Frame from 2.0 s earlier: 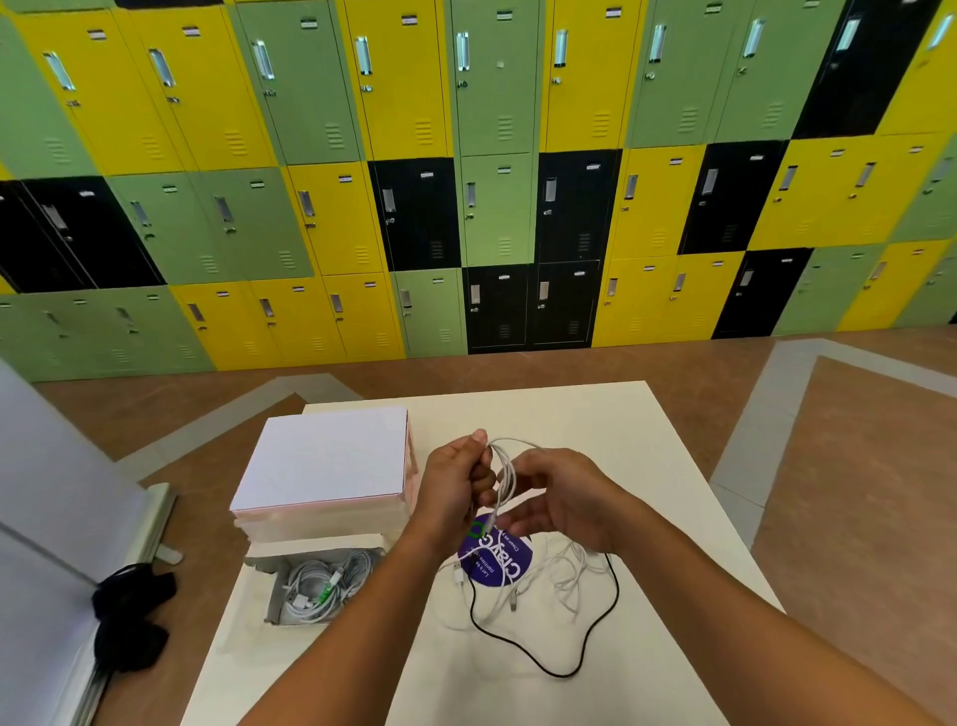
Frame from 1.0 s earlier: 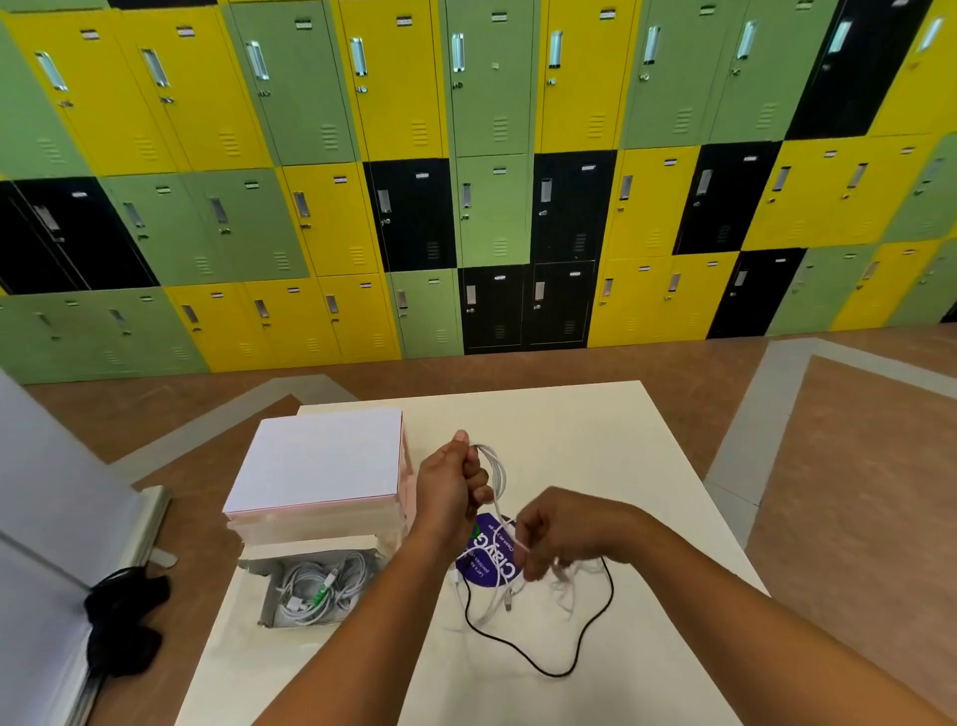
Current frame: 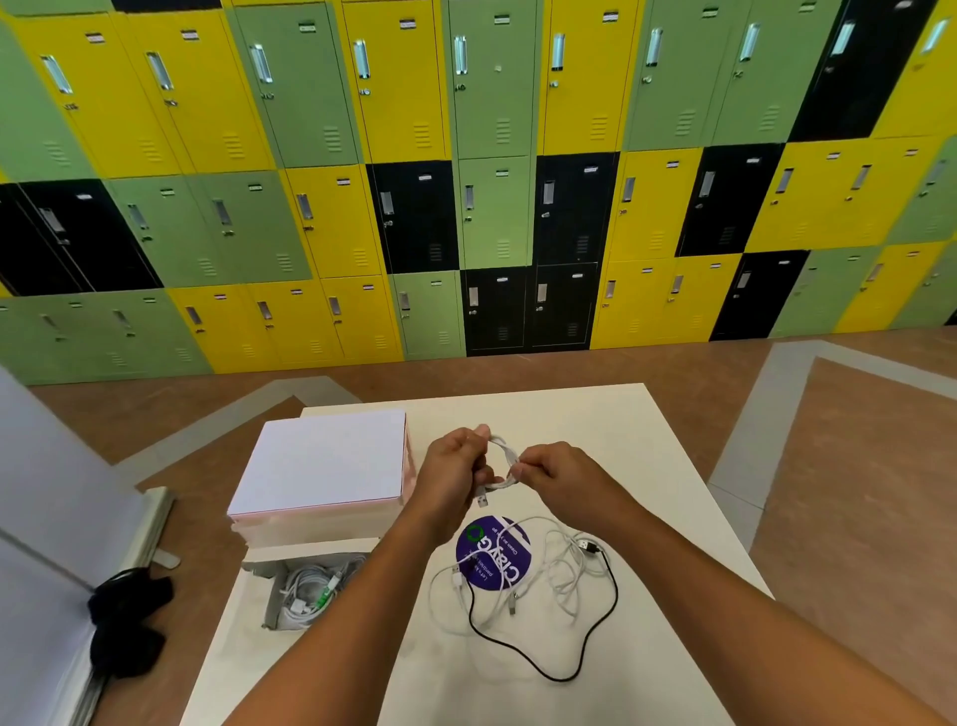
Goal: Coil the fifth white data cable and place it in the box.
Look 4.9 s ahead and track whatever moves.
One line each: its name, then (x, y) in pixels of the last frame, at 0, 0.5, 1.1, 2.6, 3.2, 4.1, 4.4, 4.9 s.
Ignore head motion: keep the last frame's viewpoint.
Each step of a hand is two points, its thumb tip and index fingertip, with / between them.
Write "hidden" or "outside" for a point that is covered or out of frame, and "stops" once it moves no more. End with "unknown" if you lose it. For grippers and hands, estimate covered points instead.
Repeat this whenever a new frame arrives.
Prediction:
white data cable: (498, 464) (477, 446) (480, 445) (521, 450) (519, 470) (501, 475) (505, 482) (501, 457)
left hand: (480, 427)/(489, 452) (448, 415)/(453, 432) (451, 415)/(456, 432) (489, 428)/(512, 446) (506, 432)/(510, 457) (467, 470)/(492, 458) (500, 447)/(510, 467) (484, 430)/(499, 442)
right hand: (514, 461)/(520, 485) (536, 451)/(534, 462) (549, 437)/(544, 440) (535, 465)/(528, 458) (537, 486)/(529, 461) (536, 463)/(538, 475) (536, 461)/(530, 477) (538, 458)/(527, 455)

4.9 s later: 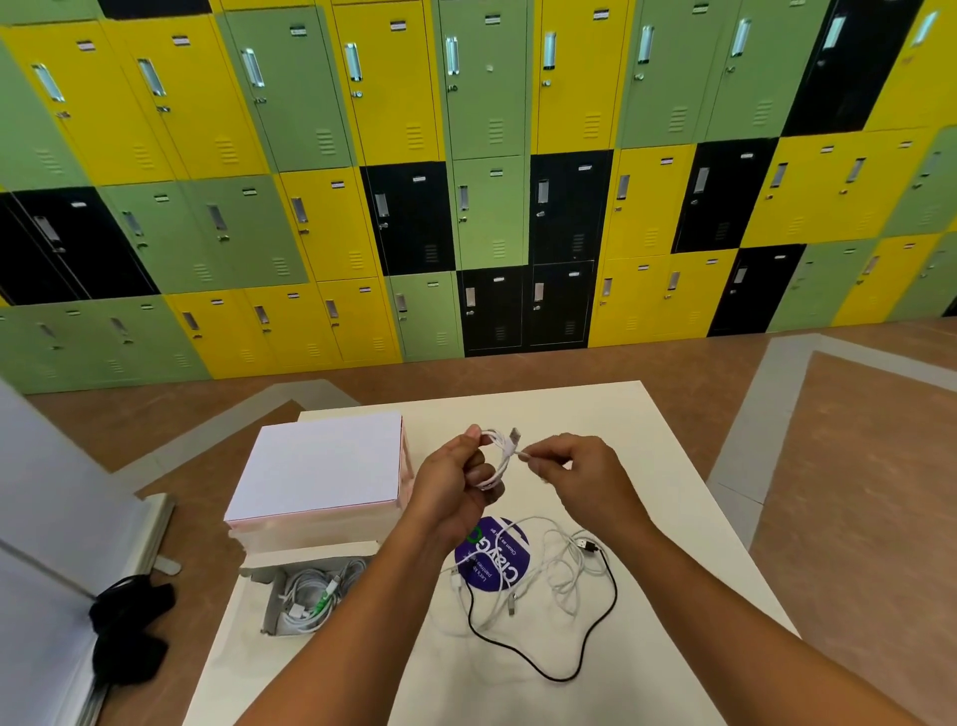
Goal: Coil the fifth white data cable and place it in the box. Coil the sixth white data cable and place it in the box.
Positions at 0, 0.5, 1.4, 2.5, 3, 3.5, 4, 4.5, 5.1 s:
white data cable: (495, 458) (507, 452) (501, 460) (346, 593) (342, 582) (354, 577) stops
white data cable: (522, 566) (522, 566) (522, 566) (522, 566) (522, 566) (522, 566) (522, 566) (522, 566) (485, 609)
black cable: (546, 654) (546, 654) (546, 654) (546, 654) (546, 654) (546, 654) (546, 654) (570, 629) (530, 537)
left hand: (478, 431)/(492, 443) (492, 426)/(506, 432) (473, 441)/(483, 438) (307, 565)/(323, 582) (324, 581)/(323, 559) (326, 573)/(328, 565) (344, 576)/(338, 582) (449, 627)/(456, 614) (458, 659)/(460, 662)
right hand: (532, 458)/(521, 455) (522, 452)/(526, 443) (516, 486)/(504, 469) (375, 592)/(356, 580) (357, 609)/(346, 587) (363, 623)/(360, 582) (427, 576)/(406, 578) (467, 665)/(474, 632) (551, 540)/(546, 538)

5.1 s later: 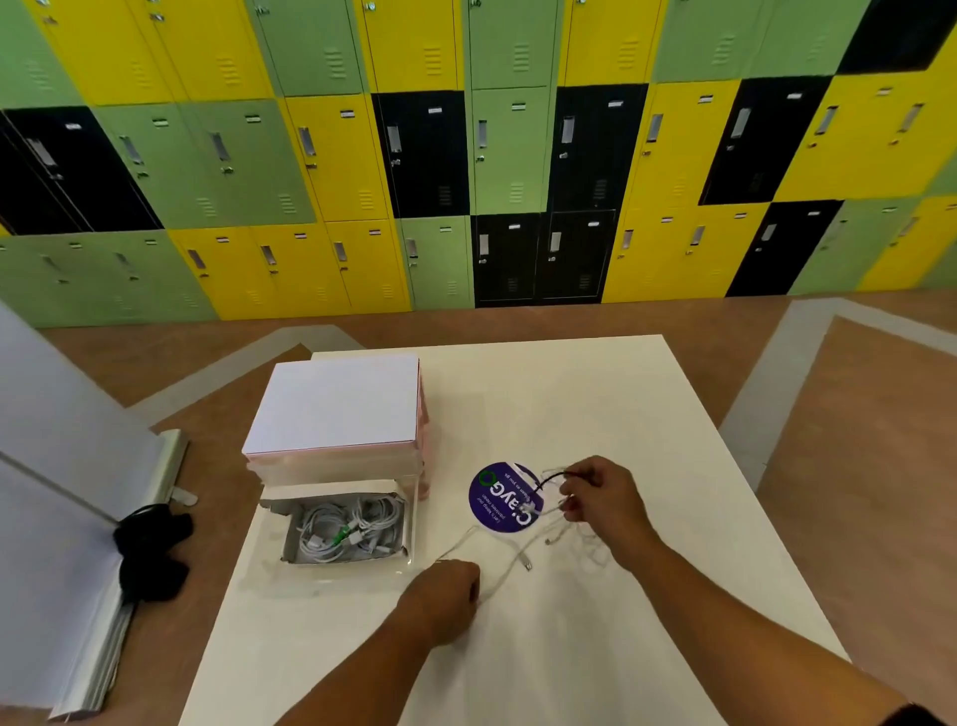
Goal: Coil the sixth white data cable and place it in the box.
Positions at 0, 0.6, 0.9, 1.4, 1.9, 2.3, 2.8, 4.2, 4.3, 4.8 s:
white data cable: (501, 546) (534, 443) (561, 382) (560, 320) (552, 283) (540, 332) (517, 410) (541, 407) (541, 398) (541, 364)
black cable: (556, 479) (596, 541) (568, 516) (594, 452) (561, 462) (552, 479) (577, 493) (578, 510) stops
thin white cable: (586, 539) (586, 539) (542, 535) (578, 453) (541, 472) (584, 547) (587, 555) stops
left hand: (473, 591)/(475, 593) (529, 416)/(528, 429) (551, 338)/(556, 351) (527, 399)/(525, 410) (546, 408)/(540, 373) (533, 365)/(543, 379) (523, 382)/(534, 376) (535, 400)/(561, 412) (529, 393)/(545, 419) (525, 376)/(533, 407)
right hand: (571, 484)/(567, 482) (558, 473)/(558, 440) (552, 432)/(547, 442) (604, 316)/(587, 340) (582, 251)/(593, 267) (539, 372)/(548, 355) (588, 377)/(579, 391) (542, 394)/(546, 408) (549, 383)/(550, 388) (561, 349)/(556, 356)

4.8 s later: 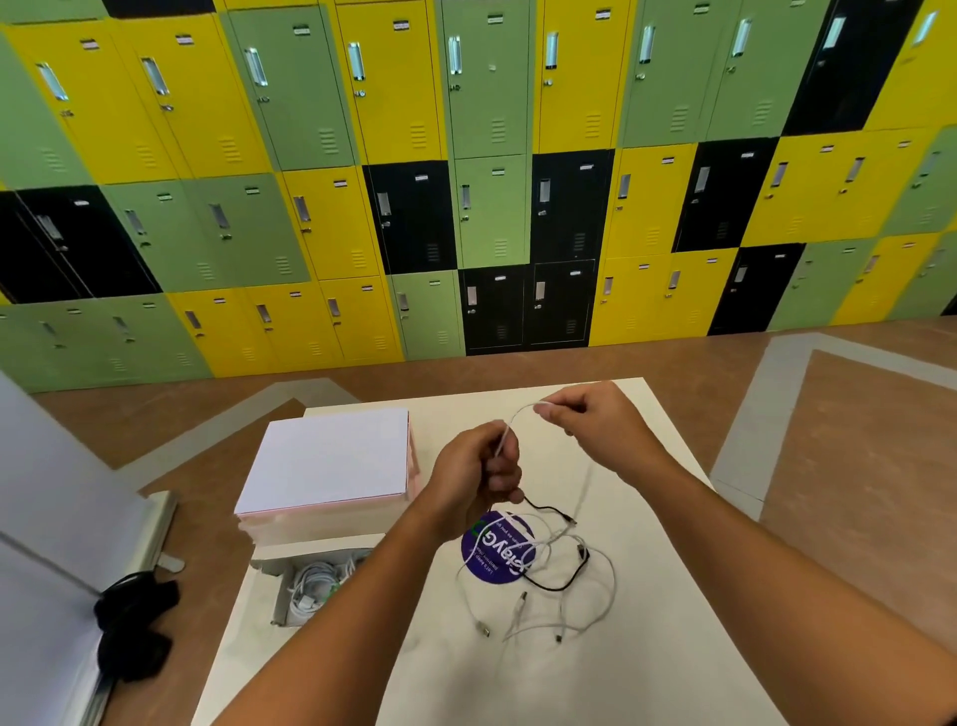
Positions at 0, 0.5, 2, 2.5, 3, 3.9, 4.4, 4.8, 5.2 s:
white data cable: (520, 416) (491, 452) (510, 425) (491, 450) (506, 458) (501, 420) (505, 451) (519, 461) (518, 457)
left hand: (504, 429)/(512, 458) (456, 390)/(484, 387) (486, 393)/(500, 403) (477, 413)/(502, 427) (503, 434)/(522, 454) (482, 393)/(490, 404) (499, 435)/(510, 461) (505, 431)/(506, 457) (501, 416)/(512, 447)
right hand: (537, 402)/(533, 408) (514, 504)/(501, 525) (515, 435)/(509, 449) (497, 459)/(498, 481) (512, 422)/(514, 431) (516, 439)/(511, 464) (508, 449)/(513, 463) (509, 425)/(515, 440) (513, 420)/(521, 437)

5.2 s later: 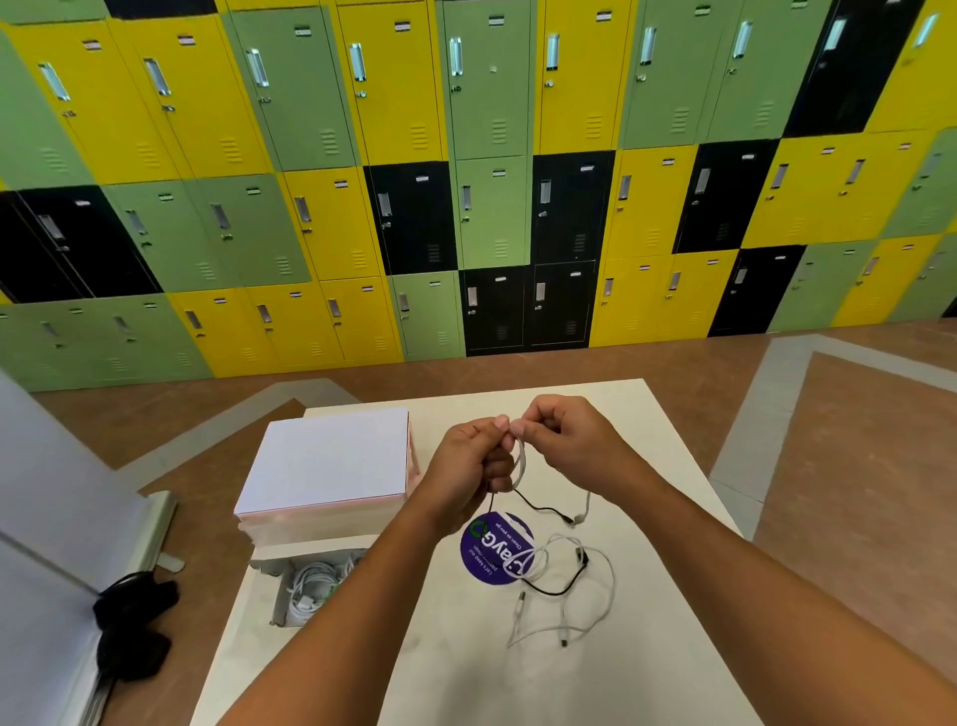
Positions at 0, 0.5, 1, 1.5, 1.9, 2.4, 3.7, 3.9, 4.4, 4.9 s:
white data cable: (517, 458) (481, 423) (519, 441) (516, 463) (510, 464) (497, 443) (493, 455) (495, 461) (483, 443) (513, 447)
left hand: (501, 417)/(512, 448) (447, 392)/(456, 409) (499, 415)/(503, 440) (502, 434)/(512, 462) (493, 426)/(504, 454) (474, 414)/(487, 441) (463, 424)/(481, 441) (467, 427)/(481, 449) (460, 406)/(472, 429) (488, 410)/(498, 436)
right hand: (512, 421)/(520, 438) (547, 459)/(537, 466) (519, 406)/(519, 415) (511, 433)/(509, 456) (502, 435)/(494, 459) (501, 470)/(500, 450) (519, 444)/(504, 452) (508, 453)/(507, 464) (540, 439)/(529, 443) (555, 406)/(543, 409)

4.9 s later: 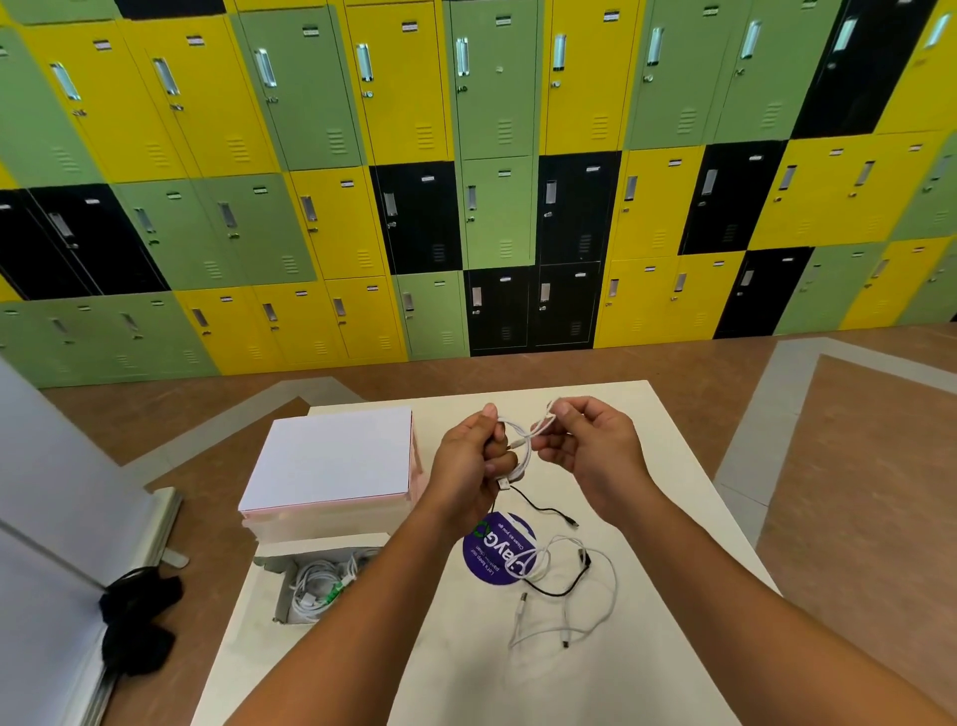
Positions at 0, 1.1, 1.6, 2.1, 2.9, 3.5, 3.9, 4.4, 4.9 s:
white data cable: (516, 448) (513, 448) (478, 440) (490, 441) (492, 430) (512, 474) (505, 470) (487, 447) (495, 443)
left hand: (491, 410)/(500, 437) (492, 408)/(506, 437) (455, 393)/(466, 419) (466, 393)/(478, 422) (456, 406)/(476, 423) (508, 438)/(521, 466) (504, 431)/(516, 465) (472, 414)/(491, 435) (479, 410)/(509, 427)
right hand: (558, 407)/(546, 410) (501, 462)/(506, 441) (494, 559)/(490, 530) (497, 469)/(502, 464) (511, 436)/(510, 445) (515, 461)/(527, 473) (520, 450)/(519, 456) (527, 433)/(522, 440) (511, 442)/(514, 436)

